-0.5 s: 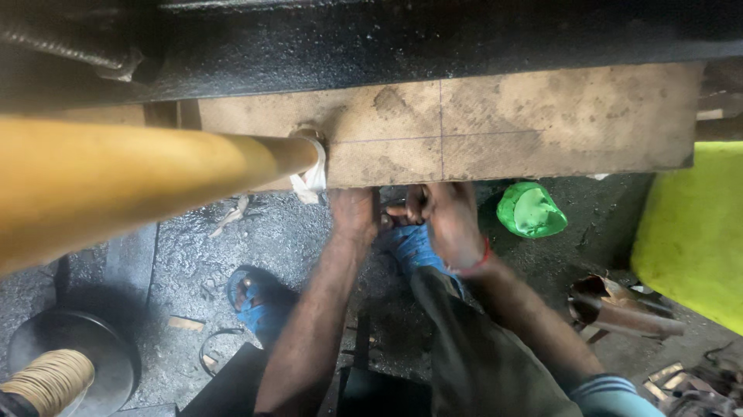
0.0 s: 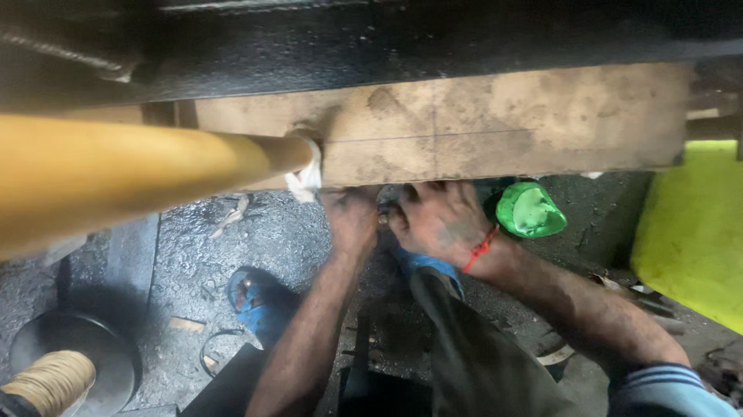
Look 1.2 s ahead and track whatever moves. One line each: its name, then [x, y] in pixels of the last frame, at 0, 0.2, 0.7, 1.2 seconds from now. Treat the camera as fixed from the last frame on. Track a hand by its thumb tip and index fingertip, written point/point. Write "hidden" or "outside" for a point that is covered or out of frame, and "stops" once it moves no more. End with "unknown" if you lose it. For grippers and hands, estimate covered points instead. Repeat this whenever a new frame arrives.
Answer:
left hand: [376, 181]/[370, 170] [373, 182]/[367, 168] [361, 176]/[354, 157] [359, 187]/[360, 177]
right hand: [395, 222]/[410, 199] [385, 218]/[389, 205] [389, 209]/[402, 193] [411, 196]/[415, 181]

